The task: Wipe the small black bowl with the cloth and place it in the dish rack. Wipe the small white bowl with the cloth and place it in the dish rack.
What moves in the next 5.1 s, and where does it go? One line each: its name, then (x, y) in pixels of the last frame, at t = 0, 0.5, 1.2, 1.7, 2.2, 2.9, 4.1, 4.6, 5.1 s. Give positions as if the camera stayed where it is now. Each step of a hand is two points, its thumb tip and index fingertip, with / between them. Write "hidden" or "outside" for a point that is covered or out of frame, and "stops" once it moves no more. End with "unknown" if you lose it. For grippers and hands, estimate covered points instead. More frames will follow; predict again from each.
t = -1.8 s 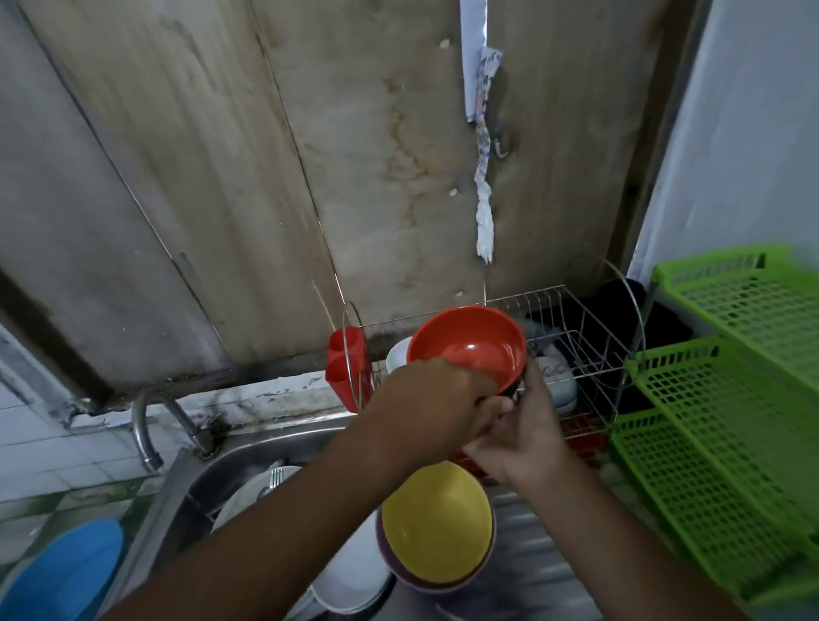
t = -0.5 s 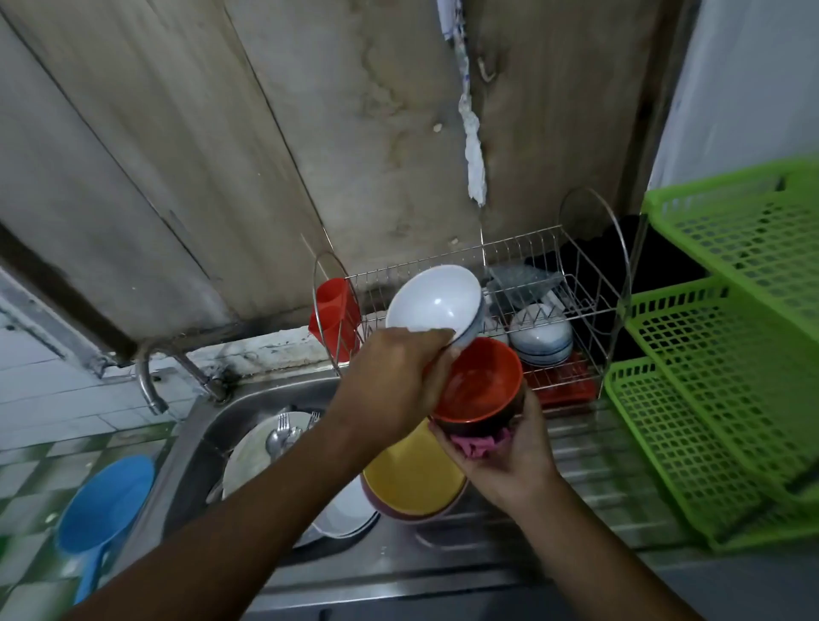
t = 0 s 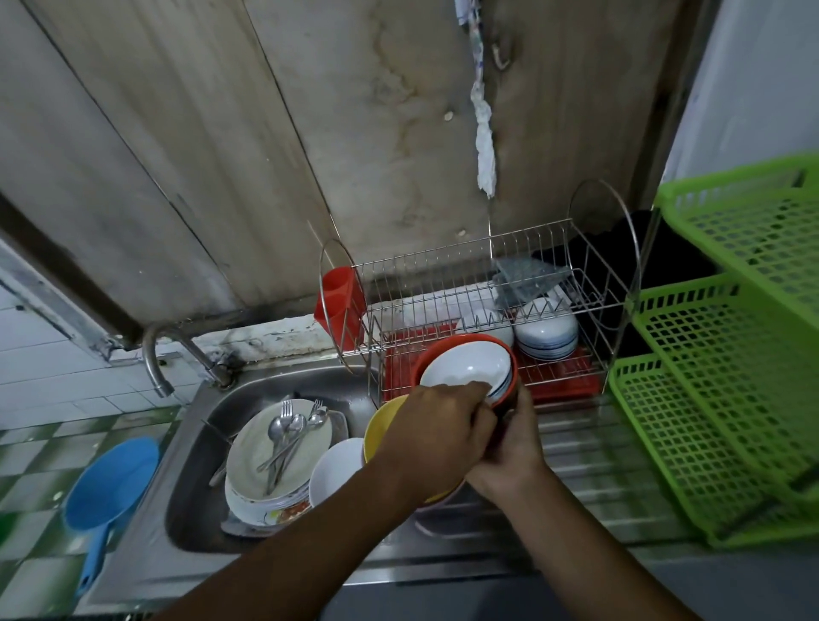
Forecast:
black bowl with red interior: (466, 374) (447, 377) (419, 348) stops
small white bowl: (466, 369) (443, 372) (418, 346) stops
pink cloth: (482, 435) (483, 436) (471, 407) (486, 409) (374, 458) (305, 428) (338, 413) (309, 406) (271, 396)
white bowl with blue stripes: (337, 471) (337, 471) (337, 471) (337, 471) (337, 471) (337, 471) (339, 481) (263, 421) (215, 410)
left hand: (493, 402)/(488, 410) (471, 404)/(472, 396) (442, 363)/(434, 355) (442, 355)/(438, 361) (371, 440)/(371, 431) (268, 428)/(266, 439) (345, 481)/(337, 466) (285, 444)/(267, 410) (220, 411)/(202, 382)
right hand: (505, 376)/(459, 372) (482, 378)/(453, 400) (468, 388)/(455, 394) (486, 398)/(468, 396) (347, 413)/(332, 422) (303, 420)/(311, 412) (330, 412)/(337, 398) (302, 412)/(310, 390) (263, 406)/(270, 372)

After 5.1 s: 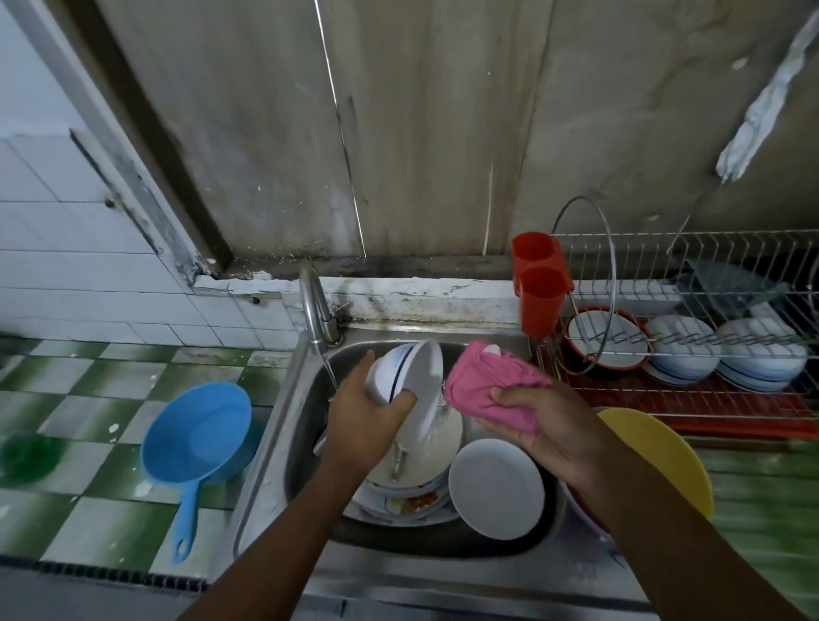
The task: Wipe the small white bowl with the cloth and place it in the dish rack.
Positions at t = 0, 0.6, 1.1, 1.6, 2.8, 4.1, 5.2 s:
pink cloth: (493, 385) (417, 378) (424, 387) (445, 378) (474, 354) (511, 373) (521, 334)
white bowl with blue stripes: (408, 388) (421, 349) (428, 350) (441, 330) (441, 340) (456, 362) (466, 335)
left hand: (410, 389)/(374, 346) (381, 325)/(394, 314) (394, 328)/(402, 309) (423, 310)/(409, 287) (442, 284)/(470, 317) (479, 356)/(431, 309) (477, 330)/(428, 283)
right hand: (488, 397)/(484, 353) (438, 409)/(401, 373) (449, 416)/(414, 380) (427, 381)/(411, 378) (427, 346)/(424, 326) (453, 303)/(444, 318) (471, 308)/(468, 290)

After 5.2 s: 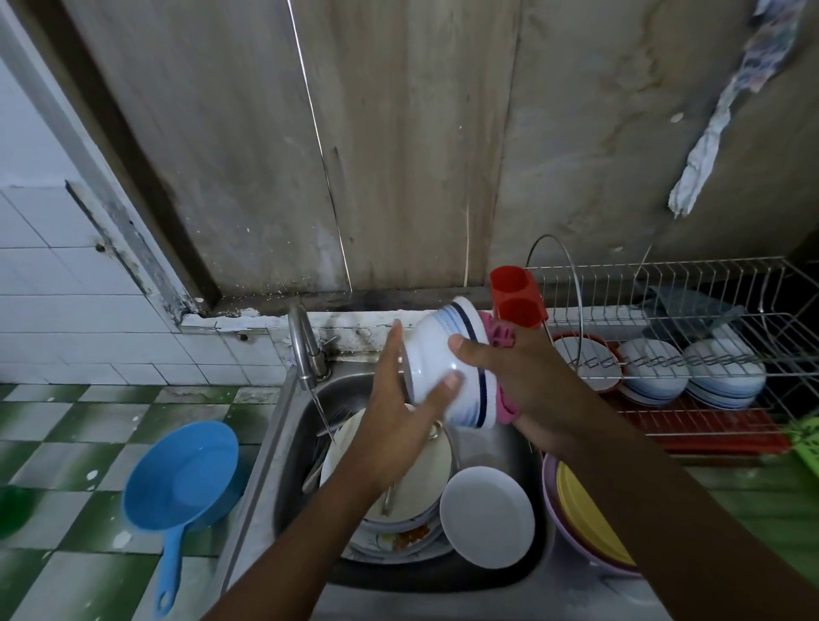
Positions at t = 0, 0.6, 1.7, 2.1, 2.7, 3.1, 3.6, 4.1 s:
pink cloth: (499, 365) (497, 403) (430, 323) (440, 320) (478, 322) (431, 316) (423, 316) (421, 307)
white bowl with blue stripes: (449, 366) (443, 394) (386, 335) (386, 328) (412, 320) (461, 388) (456, 388) (390, 354)
left hand: (458, 363)/(412, 319) (473, 381)/(426, 341) (400, 324)/(410, 316) (383, 319)/(386, 303) (417, 312)/(413, 294) (455, 368)/(457, 340) (456, 372)/(459, 343) (381, 307)/(440, 307)
right hand: (452, 342)/(449, 326) (447, 329)/(428, 348) (434, 362)/(426, 301) (441, 353)/(435, 291) (465, 333)/(479, 296) (433, 305)/(431, 325) (440, 307)/(434, 318) (412, 358)/(405, 320)

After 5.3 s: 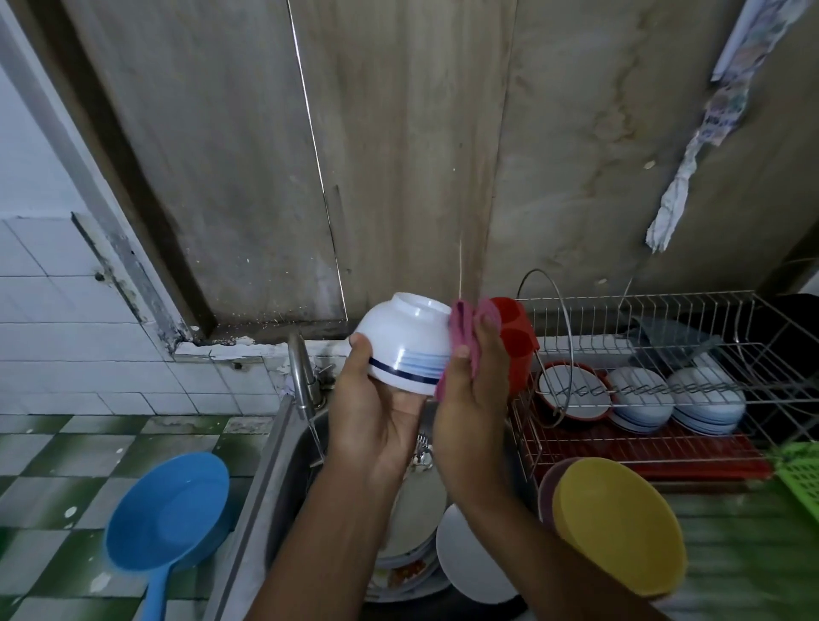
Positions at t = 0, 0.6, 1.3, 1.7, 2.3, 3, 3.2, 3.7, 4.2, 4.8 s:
pink cloth: (466, 335) (384, 323) (813, 402) outside outside outside outside (659, 488) (550, 485) (547, 482)
white bowl with blue stripes: (406, 342) (368, 363) (663, 362) (792, 490) (801, 543) outside stops
left hand: (370, 332)/(399, 321) (358, 347)/(434, 334) (624, 344)/(668, 339) (797, 445)/(813, 454) outside outside outside (688, 508)/(667, 506) (459, 485)/(455, 496) (476, 577)/(447, 574)
right hand: (463, 341)/(465, 309) (348, 340)/(392, 380) outside/(762, 336) outside outside outside outside (666, 456)/(624, 463) (556, 473)/(536, 465) (542, 479)/(534, 459)

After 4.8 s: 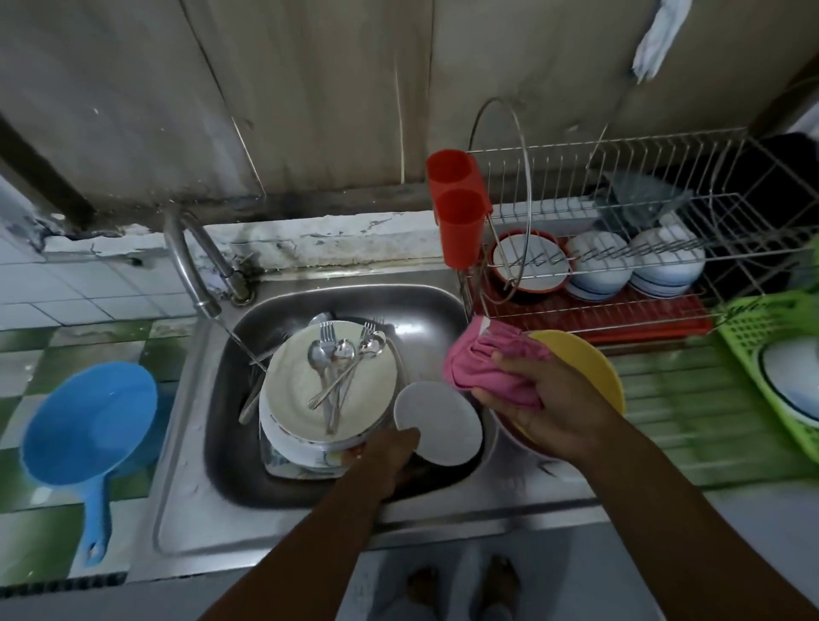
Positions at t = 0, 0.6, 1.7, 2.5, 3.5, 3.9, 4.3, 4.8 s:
pink cloth: (494, 361) (461, 341) (361, 323) (349, 356) (396, 273) (422, 296) (413, 278) (426, 262)
white bowl with blue stripes: (438, 423) (380, 372) (347, 339) (356, 309) (342, 270) (369, 286) (361, 299) (373, 290)
left hand: (427, 446)/(401, 444) (397, 391)/(366, 381) (308, 296)/(318, 274) (294, 269)/(322, 259) (334, 251)/(330, 216) (368, 286)/(330, 237) (363, 230)/(356, 254) (335, 257)/(343, 264)
right hand: (488, 359)/(481, 338) (456, 341)/(450, 326) (381, 343)/(341, 298) (360, 373)/(327, 342) (374, 271)/(350, 243) (375, 267)/(358, 261) (371, 218)/(348, 239) (376, 266)/(365, 247)

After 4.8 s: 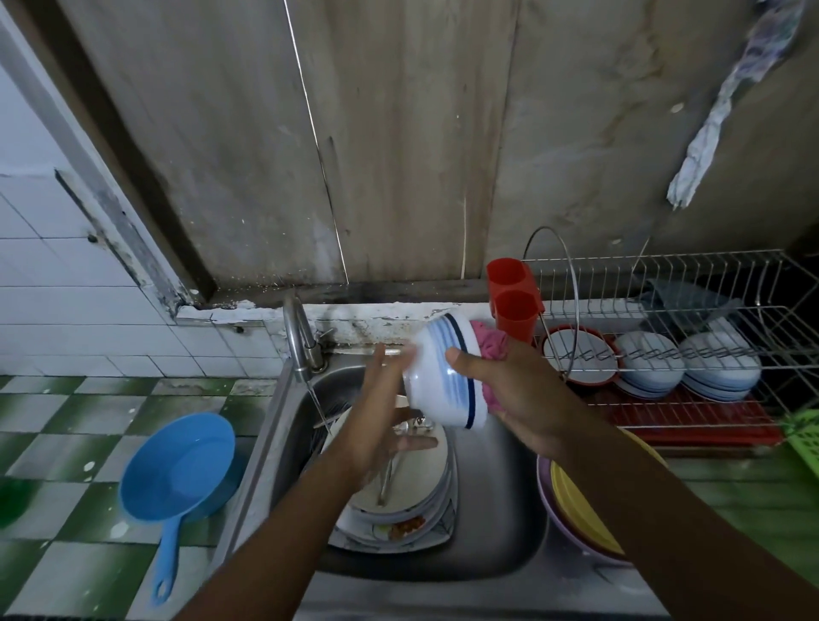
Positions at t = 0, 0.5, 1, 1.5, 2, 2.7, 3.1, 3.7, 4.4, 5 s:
pink cloth: (490, 352) (475, 385) (457, 370) (496, 357) (487, 372) (501, 390) (498, 397) (446, 323) (483, 308) (424, 312)
white bowl with blue stripes: (445, 371) (435, 388) (425, 375) (450, 379) (451, 384) (442, 370) (402, 337) (389, 334) (418, 334) (456, 389)
left hand: (420, 344)/(418, 347) (442, 333)/(429, 346) (400, 312)/(454, 359) (473, 389)/(428, 334) (456, 324)/(470, 350) (385, 384)/(432, 405) (368, 337)/(383, 331) (391, 330)/(399, 318) (422, 329)/(414, 308) (448, 384)/(450, 348)
right hand: (450, 353)/(441, 337) (427, 343)/(419, 354) (412, 379)/(412, 351) (448, 338)/(442, 337) (448, 328)/(436, 345) (483, 339)/(457, 332) (493, 400)/(490, 368) (432, 340)/(438, 302) (477, 302)/(460, 299) (434, 307)/(429, 328)

